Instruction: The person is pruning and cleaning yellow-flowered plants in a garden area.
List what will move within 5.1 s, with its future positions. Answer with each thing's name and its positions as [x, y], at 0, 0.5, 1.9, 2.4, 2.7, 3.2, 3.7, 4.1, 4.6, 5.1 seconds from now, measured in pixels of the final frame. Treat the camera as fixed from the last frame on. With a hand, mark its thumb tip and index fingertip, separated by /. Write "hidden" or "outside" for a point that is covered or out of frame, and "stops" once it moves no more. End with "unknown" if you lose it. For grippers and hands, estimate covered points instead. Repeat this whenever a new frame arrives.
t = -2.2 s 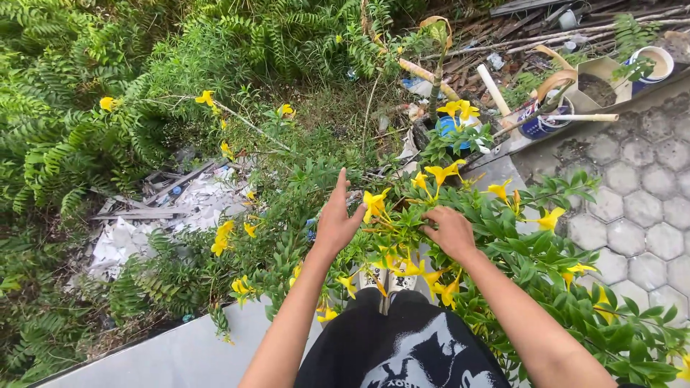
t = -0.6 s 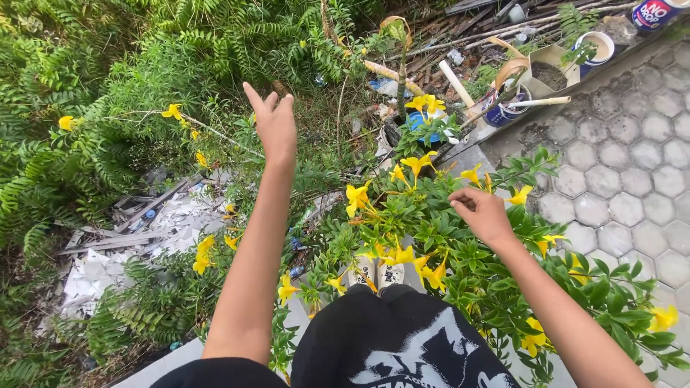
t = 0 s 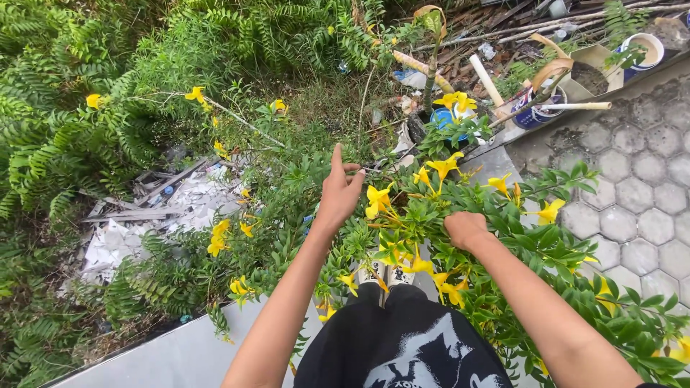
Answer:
wilted brown flower: hidden hidden hidden [448, 211] [439, 187] [427, 146] [397, 108] [400, 86] [208, 39] hidden
left hand: [362, 172]/[336, 143] [359, 172]/[336, 145] [363, 180]/[343, 156] [366, 183]/[356, 165] [398, 187]/[397, 175] [417, 151]/[419, 141] [383, 111]/[385, 100] [381, 87]/[383, 76] [300, 51]/[250, 1] [172, 142]/[188, 143]
right hand: [455, 240]/[453, 233] [459, 241]/[456, 233] [450, 256]/[453, 248] [449, 219]/[453, 213] [451, 192]/[446, 185] [441, 156]/[437, 145] [424, 116]/[421, 106] [433, 101]/[433, 93] [485, 123]/[486, 112] [486, 137]/[478, 131]

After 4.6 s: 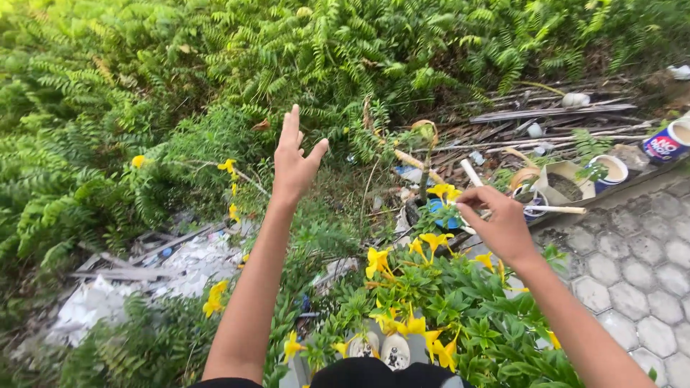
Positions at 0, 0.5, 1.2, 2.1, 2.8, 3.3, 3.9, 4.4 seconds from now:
left hand: [323, 141]/[294, 106] [218, 193]/[228, 196] [132, 304]/[140, 298] outside outside [173, 373]/[175, 367] [191, 365]/[199, 358] [212, 368]/[214, 367]
right hand: [460, 206]/[461, 198] [462, 217]/[456, 213] [392, 239]/[383, 232] [379, 331]/[362, 316] [210, 339]/[203, 332] [206, 362]/[205, 359] [212, 372]/[200, 359] [215, 372]/[217, 368]

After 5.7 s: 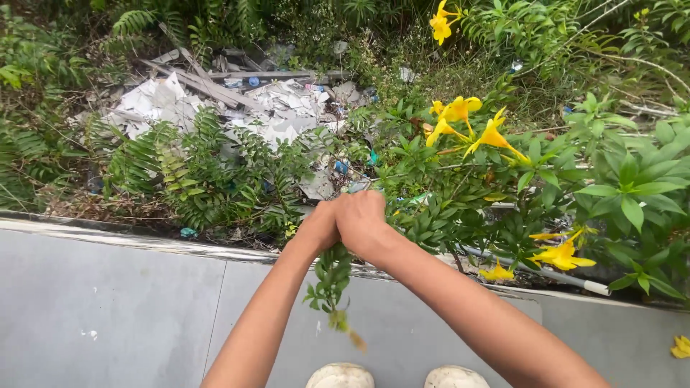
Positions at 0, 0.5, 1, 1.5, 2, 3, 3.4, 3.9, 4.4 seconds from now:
leafy sprig with a yellow bud: [331, 278] [324, 261] [318, 248] [310, 255] [311, 236] stops
left hand: [340, 214]/[341, 205] [333, 203]/[331, 189] [348, 198]/[339, 196] [351, 193]/[349, 188] [368, 116]/[361, 122] [353, 138]/[347, 138] [354, 142]/[347, 142] [354, 144]/[346, 144] [360, 139]/[353, 129]
right hand: [357, 226]/[355, 221] [449, 94]/[449, 71] [458, 212]/[470, 220] [479, 199]/[497, 192] [404, 169]/[407, 159] [386, 100]/[386, 99] [396, 113]/[395, 114] [398, 87]/[401, 73] [409, 150]/[409, 143]

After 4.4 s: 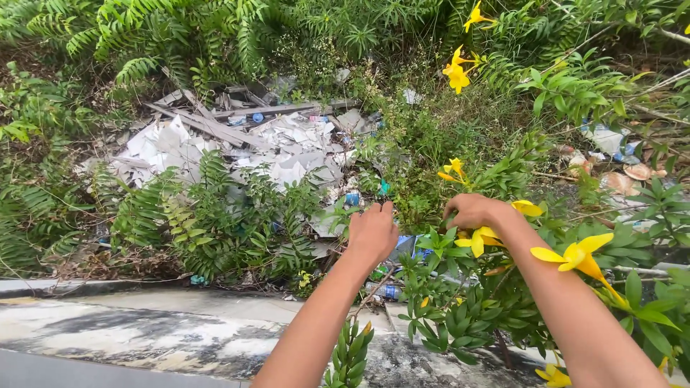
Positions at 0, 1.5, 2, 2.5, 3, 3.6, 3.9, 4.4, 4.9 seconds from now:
left hand: [396, 228]/[387, 214] [432, 181]/[425, 177] [474, 218]/[464, 208] [463, 207]/[452, 203] [360, 162]/[350, 154] [466, 223]/[463, 211] [470, 236]/[467, 225] [460, 235]/[459, 226] [457, 231]/[457, 223]
right hand: [450, 230]/[447, 218] [463, 197]/[457, 190] [469, 194]/[461, 186] [472, 196]/[462, 188] [479, 184]/[472, 173] [582, 237]/[580, 258] [579, 274]/[577, 275] [566, 283]/[572, 279] [568, 277]/[570, 268]

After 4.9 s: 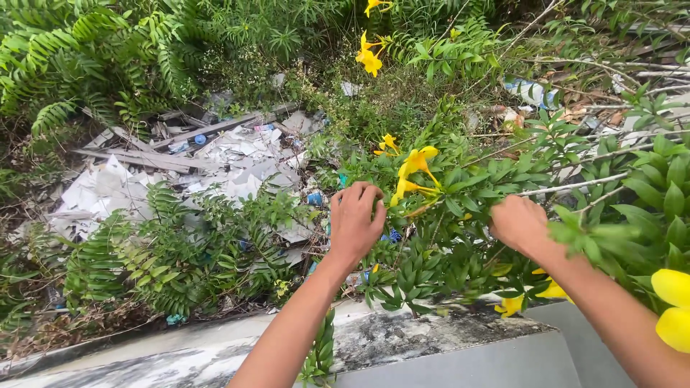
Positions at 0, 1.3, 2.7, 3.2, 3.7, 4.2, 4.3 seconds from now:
left hand: [380, 204]/[378, 196] [363, 244]/[359, 232] [362, 240]/[361, 231] [362, 240]/[359, 232] [358, 236]/[357, 227] stops
right hand: [495, 221]/[497, 213] [487, 203]/[486, 203] [485, 242]/[486, 236] [458, 217]/[445, 215] [497, 226]/[505, 225] [502, 219]/[499, 207] [501, 220]/[498, 207]

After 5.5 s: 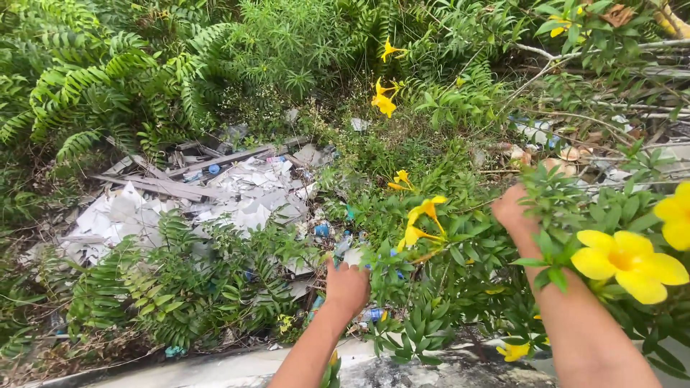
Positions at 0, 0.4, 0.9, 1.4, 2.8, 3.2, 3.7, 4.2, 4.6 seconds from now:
crumpled dry brown leaf: [618, 15] [618, 15] [618, 15] [618, 15] hidden [518, 11] hidden hidden hidden
left hand: [363, 286]/[361, 278] [367, 285]/[364, 272] [380, 284]/[367, 255] [361, 196]/[360, 185] [328, 205]/[330, 197] [333, 207]/[334, 201] [324, 212]/[326, 206] [325, 221]/[323, 215] [331, 217]/[328, 212]
right hand: [496, 198]/[516, 194] [499, 197]/[503, 192] [353, 154]/[342, 138] [623, 63]/[635, 43] [529, 52]/[534, 49] [521, 14]/[514, 10] outside outside outside

